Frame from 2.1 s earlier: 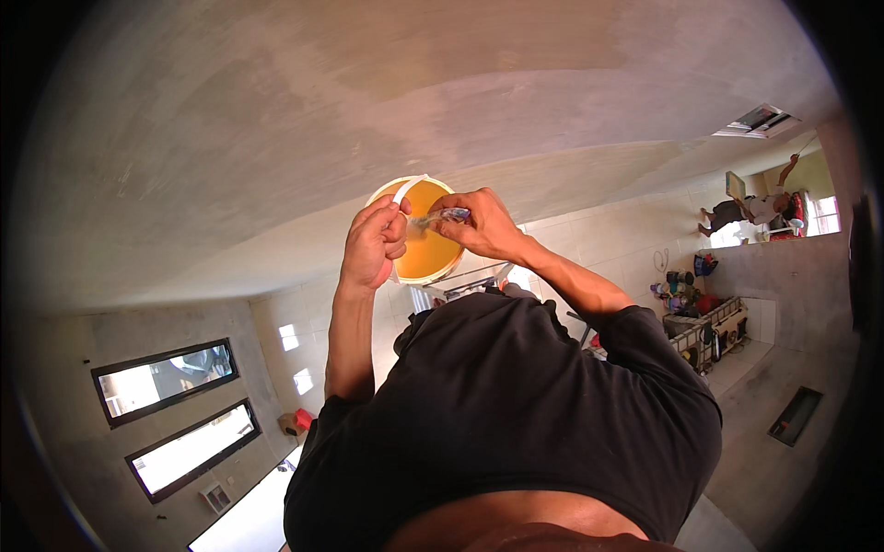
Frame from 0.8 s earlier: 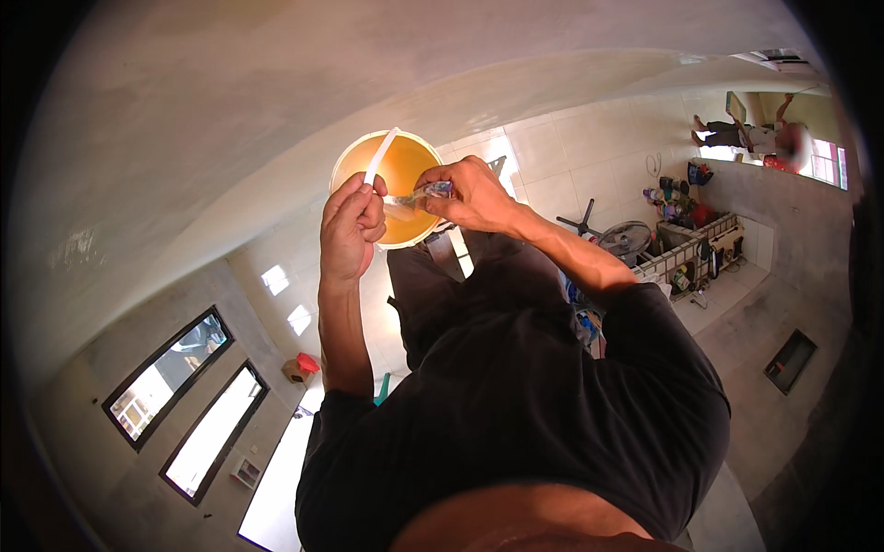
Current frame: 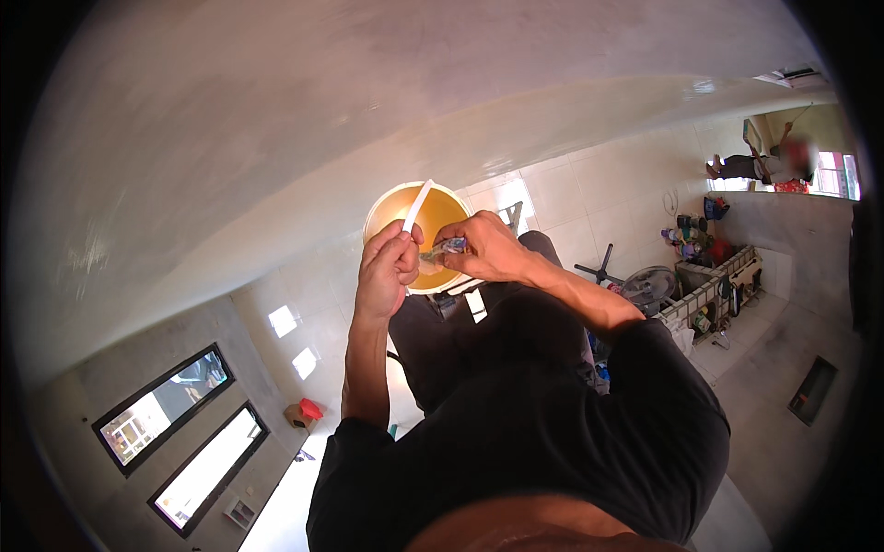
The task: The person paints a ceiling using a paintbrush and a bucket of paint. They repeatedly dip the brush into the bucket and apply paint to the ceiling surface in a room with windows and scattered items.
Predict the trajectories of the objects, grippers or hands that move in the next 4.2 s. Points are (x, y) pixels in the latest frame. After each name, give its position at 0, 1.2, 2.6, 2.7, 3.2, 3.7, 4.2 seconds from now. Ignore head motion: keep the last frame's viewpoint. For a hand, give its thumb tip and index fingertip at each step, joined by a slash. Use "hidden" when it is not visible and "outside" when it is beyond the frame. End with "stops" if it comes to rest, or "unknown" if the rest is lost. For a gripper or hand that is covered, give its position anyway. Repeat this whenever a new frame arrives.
wide paintbrush: (435, 255) (432, 227) (443, 237) (444, 242) (444, 211) (430, 234) (474, 217)
left hand: (403, 232)/(418, 238) (404, 212)/(415, 216) (404, 209)/(418, 213) (405, 209)/(419, 213) (396, 214)/(409, 216) (397, 212)/(409, 215) (389, 211)/(403, 214)
right hand: (447, 261)/(444, 241) (440, 227)/(437, 217) (454, 232)/(453, 219) (452, 234)/(452, 222) (454, 221)/(452, 212) (440, 229)/(437, 220) (494, 218)/(495, 207)

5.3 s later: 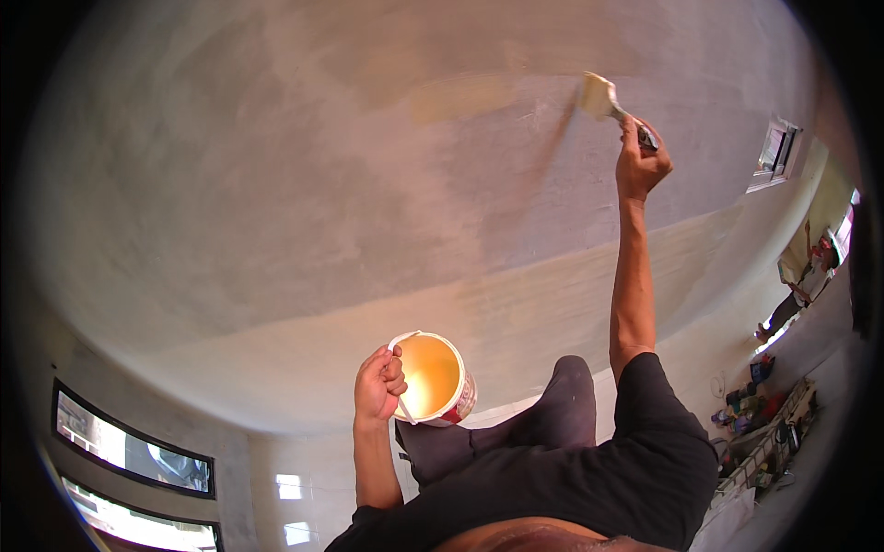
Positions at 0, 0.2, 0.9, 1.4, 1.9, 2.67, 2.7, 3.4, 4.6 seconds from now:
small plastic paint bucket: (432, 379) (432, 378) (427, 387) (434, 386) (436, 381) (430, 380) (430, 380) (419, 380) (493, 363)
wide paintbrush: (617, 112) (536, 111) (555, 103) (525, 115) (684, 121) (330, 166) (342, 167) (475, 333) (481, 362)
left hand: (386, 351)/(396, 354) (388, 351)/(398, 353) (371, 353)/(380, 356) (378, 345)/(390, 350) (379, 350)/(390, 354) (375, 352)/(385, 353) (374, 353)/(384, 354) (400, 336)/(416, 344) (460, 337)/(475, 344)
right hand: (620, 114)/(622, 115) (526, 120)/(541, 115) (572, 108)/(571, 111) (524, 128)/(535, 122) (684, 118)/(687, 122) (331, 180)/(339, 174) (344, 181)/(352, 174) (494, 317)/(494, 313) (488, 364)/(495, 360)

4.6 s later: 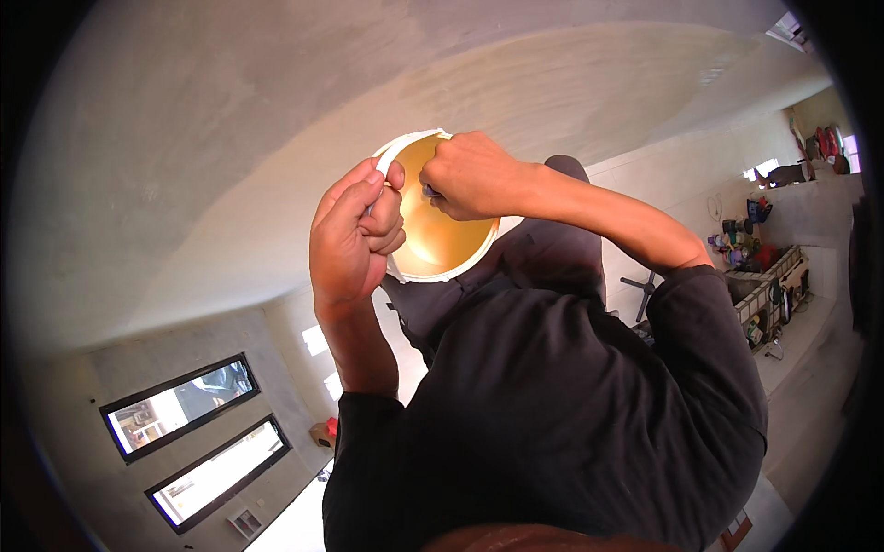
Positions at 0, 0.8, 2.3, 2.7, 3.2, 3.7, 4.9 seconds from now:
small plastic paint bucket: (435, 207) (403, 234) (421, 232) (406, 229) (417, 222) stops
wide paintbrush: (431, 193) (418, 219) (495, 149) outside hidden outside hidden
left hand: (370, 176)/(398, 180) (341, 191)/(364, 196) (327, 192)/(346, 192) (321, 200)/(339, 199) (318, 206)/(336, 205) (310, 214)/(328, 212) (312, 218)/(330, 217)
right hand: (442, 194)/(450, 186) (426, 224)/(434, 209) (534, 146)/(529, 129) outside unknown

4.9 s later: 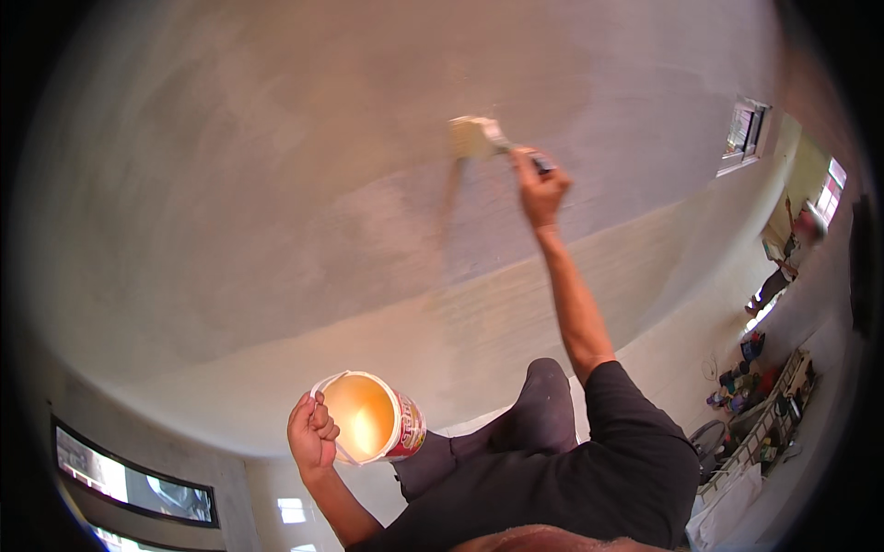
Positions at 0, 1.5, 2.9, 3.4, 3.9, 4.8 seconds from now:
small plastic paint bucket: (370, 417) (354, 414) (421, 398) (416, 393) (413, 396) (420, 394)
wide paintbrush: (500, 144) (552, 197) (414, 392) (421, 378) (420, 366) (473, 340)
left hand: (308, 398)/(318, 400) (320, 385)/(336, 387) (380, 367)/(399, 369) (379, 360)/(394, 361) (378, 360)/(394, 361) (366, 357)/(381, 358)
right hand: (518, 154)/(520, 153) (596, 195)/(587, 189) (424, 391)/(432, 386) (431, 385)/(433, 376) (429, 377)/(426, 366) (495, 330)/(492, 323)

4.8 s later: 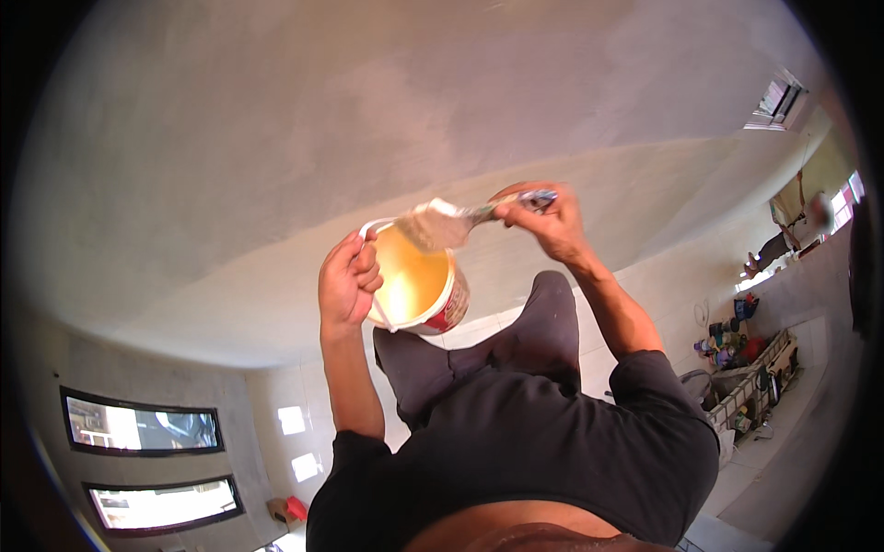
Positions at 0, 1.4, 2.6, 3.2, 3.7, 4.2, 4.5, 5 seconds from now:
small plastic paint bucket: (413, 277) (415, 286) (414, 285) (424, 265) (451, 236) (412, 263) (419, 275) (429, 259)
wide paintbrush: (474, 217) (560, 38) (689, 74) (525, 163) (513, 183) (473, 34) (649, 52) (577, 95)
left hand: (355, 235)/(371, 235) (331, 272)/(345, 266) (335, 267)/(351, 264) (397, 219)/(414, 220) (412, 205)/(430, 207) (356, 231)/(374, 231) (345, 240)/(360, 242) (385, 228)/(402, 230)
right hand: (499, 206)/(496, 200) (571, 52)/(575, 52) (699, 81)/(698, 82) (562, 147)/(554, 139) (541, 172)/(536, 162) (506, 35)/(505, 34) (668, 60)/(665, 59) (618, 91)/(610, 86)

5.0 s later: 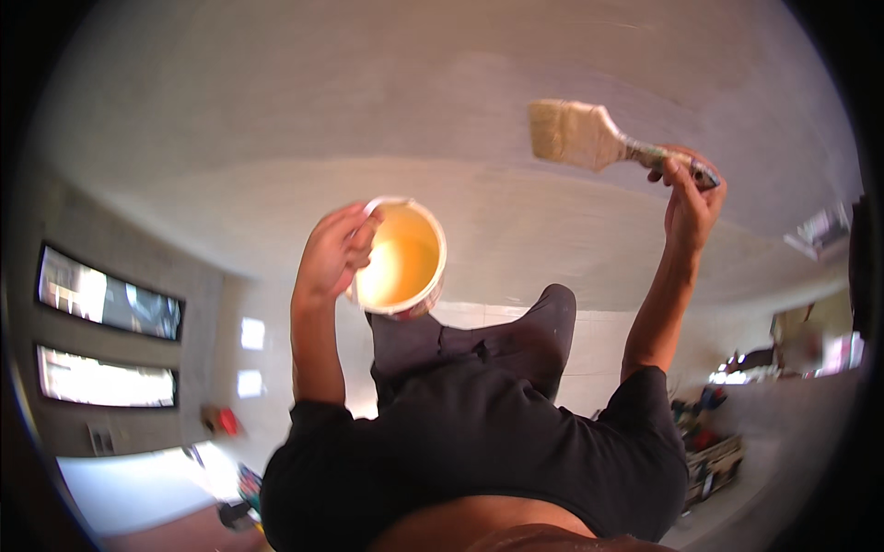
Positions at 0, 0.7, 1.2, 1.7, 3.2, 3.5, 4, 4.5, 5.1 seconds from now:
small plastic paint bucket: (395, 257) (413, 278) (446, 255) (449, 258) (435, 247) (436, 249) (431, 233) (428, 244) (449, 244)
wide paintbrush: (622, 146) (442, 247) (423, 251) (430, 243) (434, 240) (435, 240) (447, 216) (434, 244) (500, 225)
left hand: (362, 210)/(379, 217) (431, 204)/(447, 216) (407, 203)/(424, 215) (409, 202)/(423, 211) (403, 188)/(416, 195) (404, 188)/(416, 195) (405, 195)/(419, 202) (409, 186)/(425, 195) (400, 185)/(416, 191)
right hand: (669, 162)/(663, 152) (448, 253)/(445, 240) (433, 252)/(443, 252) (438, 245)/(447, 243) (441, 242)/(450, 240) (443, 233)/(449, 233) (455, 235)/(452, 215) (446, 241)/(452, 237) (527, 234)/(529, 223)

